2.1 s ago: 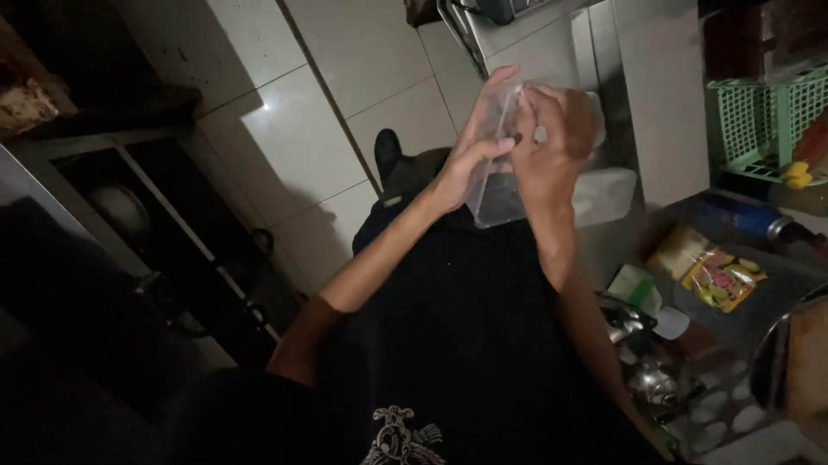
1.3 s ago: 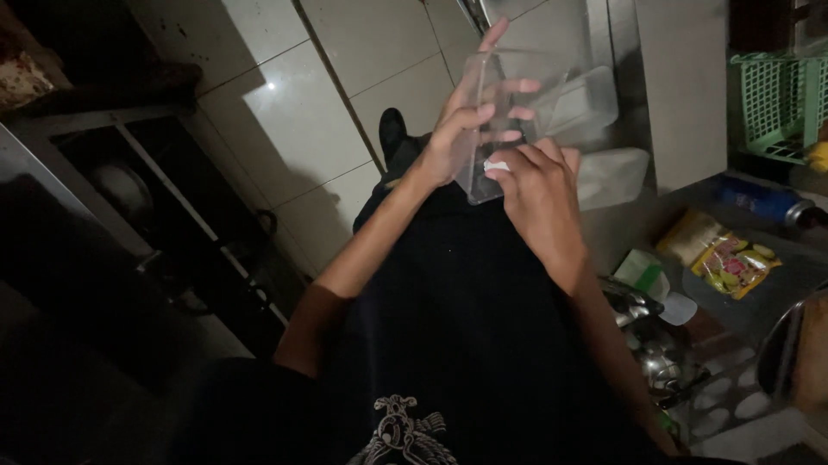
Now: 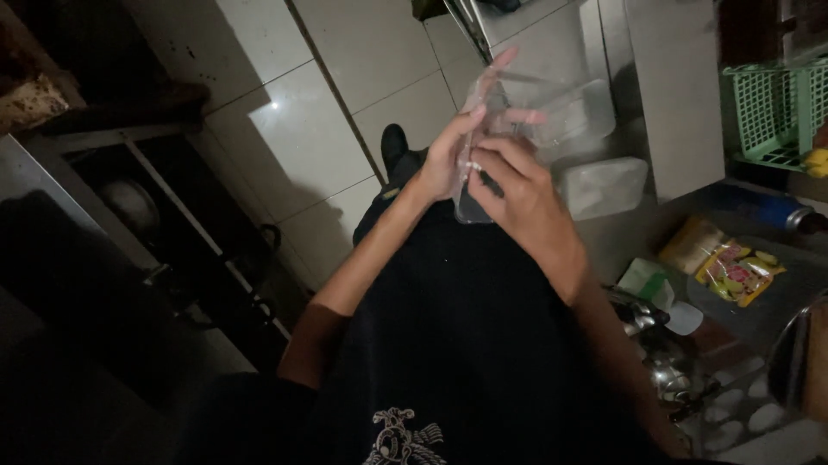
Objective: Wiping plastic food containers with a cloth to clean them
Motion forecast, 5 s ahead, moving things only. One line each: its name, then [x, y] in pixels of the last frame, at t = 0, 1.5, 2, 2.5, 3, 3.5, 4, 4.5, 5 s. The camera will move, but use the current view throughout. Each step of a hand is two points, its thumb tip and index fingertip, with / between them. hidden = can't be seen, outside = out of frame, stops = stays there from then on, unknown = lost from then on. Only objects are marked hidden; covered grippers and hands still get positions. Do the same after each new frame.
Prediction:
clear plastic food container: [511, 146] [507, 137] [506, 142] [508, 146] [509, 148] [515, 157] [522, 157] [519, 164] [550, 184]
small white wiping cloth: [476, 167] [484, 141] [473, 143] [473, 149] [496, 142] [519, 134] [525, 126] [507, 152] [576, 190]
left hand: [483, 105]/[509, 50] [480, 92]/[509, 48] [485, 97]/[510, 50] [484, 100]/[518, 54] [485, 102]/[517, 52] [496, 108]/[530, 87] [517, 113]/[542, 64] [521, 120]/[538, 71] [543, 110]/[566, 112]
right hand: [472, 166]/[467, 155] [489, 149]/[479, 135] [481, 146]/[473, 132] [478, 155]/[472, 145] [486, 152]/[475, 145] [519, 145]/[507, 135] [525, 128]/[520, 116] [513, 147]/[507, 146] [585, 200]/[582, 173]

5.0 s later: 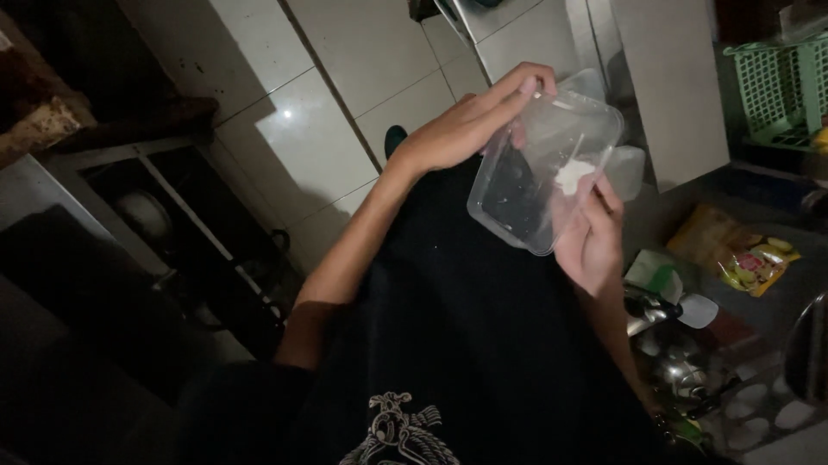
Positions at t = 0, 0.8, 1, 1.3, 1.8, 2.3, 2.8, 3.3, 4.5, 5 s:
clear plastic food container: [543, 171] [529, 192] [523, 186] [528, 182] [526, 187] [516, 183] [532, 189] [517, 175] [441, 176] [453, 204]
small white wiping cloth: [573, 176] [589, 172] [564, 188] [567, 189] [576, 181] [543, 233] [563, 227] [565, 227] [541, 187] [526, 200]
left hand: [526, 94]/[554, 96] [526, 107]/[544, 119] [518, 102]/[536, 114] [520, 101]/[537, 112] [529, 99]/[543, 117] [507, 95]/[520, 112] [528, 97]/[538, 118] [499, 78]/[516, 109] [400, 119]/[414, 120] [411, 153]/[416, 156]
right hand: [582, 185]/[578, 158] [596, 184]/[590, 165] [583, 192]/[562, 181] [582, 192]/[564, 184] [586, 190]/[572, 179] [548, 244]/[537, 233] [562, 235]/[557, 229] [553, 226]/[555, 218] [527, 195]/[535, 176] [515, 202]/[516, 193]

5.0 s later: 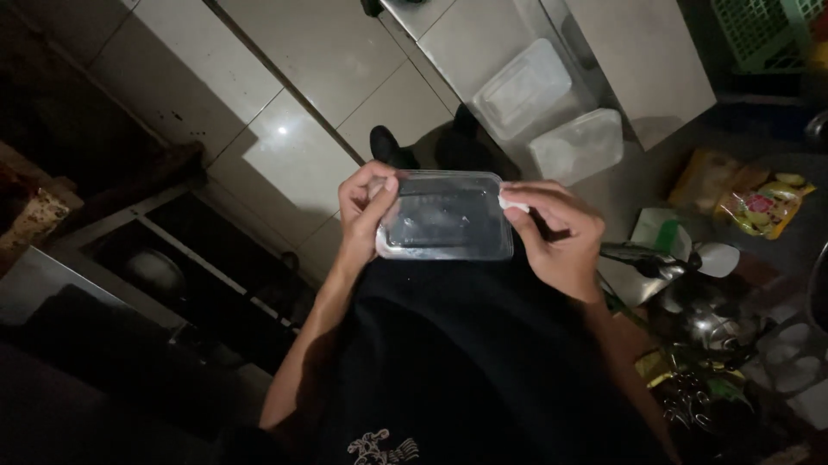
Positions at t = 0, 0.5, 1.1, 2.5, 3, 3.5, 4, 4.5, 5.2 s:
clear plastic food container: [444, 214] [448, 202] [473, 144] [498, 82] [505, 90] [513, 116] [500, 110] [435, 103] [487, 113]
small white wiping cloth: [512, 201] [519, 221] [550, 147] [601, 105] [570, 129] [557, 147] [593, 143] [602, 110] [563, 124]
left hand: [393, 175]/[398, 175] [388, 163]/[397, 176] [405, 115]/[408, 138] [401, 54]/[415, 102] [412, 63]/[429, 93] [425, 90]/[438, 117] [391, 95]/[412, 117] [350, 100]/[372, 112] [375, 110]/[421, 97]
right hand: [502, 205]/[501, 197] [509, 228]/[508, 219] [541, 151]/[549, 137] [581, 110]/[603, 93] [555, 131]/[568, 122] [543, 149]/[559, 140] [579, 150]/[600, 136] [625, 114]/[601, 102] [564, 132]/[568, 108]

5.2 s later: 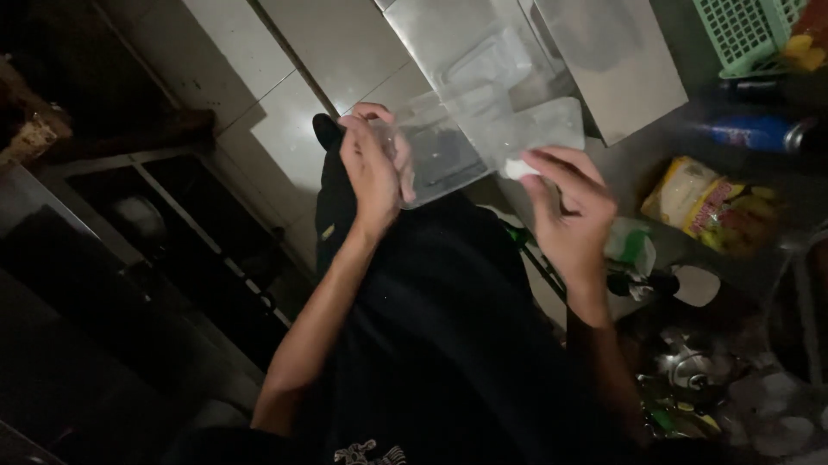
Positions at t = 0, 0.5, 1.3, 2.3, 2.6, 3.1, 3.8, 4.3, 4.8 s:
clear plastic food container: [450, 142] [454, 147] [449, 152] [450, 144] [459, 138] [441, 146] [436, 149] [440, 155] [450, 175]
small white wiping cloth: [519, 168] [465, 154] [437, 173] [486, 113] [484, 114] [408, 155] [459, 190] [476, 176] [445, 158]
left hand: [337, 120]/[389, 113] [348, 124]/[400, 124] [345, 134]/[400, 129] [354, 125]/[400, 141] [364, 122]/[412, 127] [371, 130]/[403, 130] [352, 121]/[395, 136] [367, 131]/[421, 116] [457, 162]/[462, 126]
right hand: [520, 175]/[526, 154] [466, 156]/[455, 145] [452, 166]/[438, 159] [488, 117]/[493, 100] [486, 114]/[489, 99] [425, 141]/[410, 137] [470, 179]/[457, 177] [486, 170]/[475, 165] [452, 166]/[446, 160]

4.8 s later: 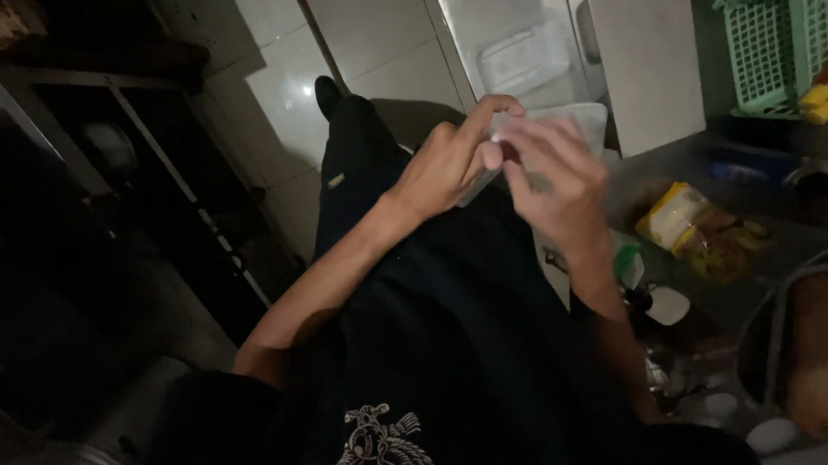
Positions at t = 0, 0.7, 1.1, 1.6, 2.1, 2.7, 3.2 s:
clear plastic food container: [505, 152] [456, 162] [552, 82] [546, 96] [553, 111] stops
small white wiping cloth: [497, 136] [544, 185] [533, 234] [544, 267] [561, 246] [574, 240] [602, 232]
frosted plastic food container: [569, 129] [569, 129] [569, 129] [569, 129] [596, 195] [612, 199] [599, 196]
left hand: [505, 142]/[514, 106] [459, 176]/[440, 157] [488, 130]/[503, 126] [510, 149]/[505, 116] [540, 233]/[575, 162] [563, 226]/[586, 146] [549, 216]/[565, 134]
right hand: [499, 146]/[496, 139] [543, 185]/[546, 179] [532, 231]/[534, 230] [546, 269]/[542, 267] [563, 245]/[557, 246] [580, 245]/[588, 244] [558, 207]/[561, 166]

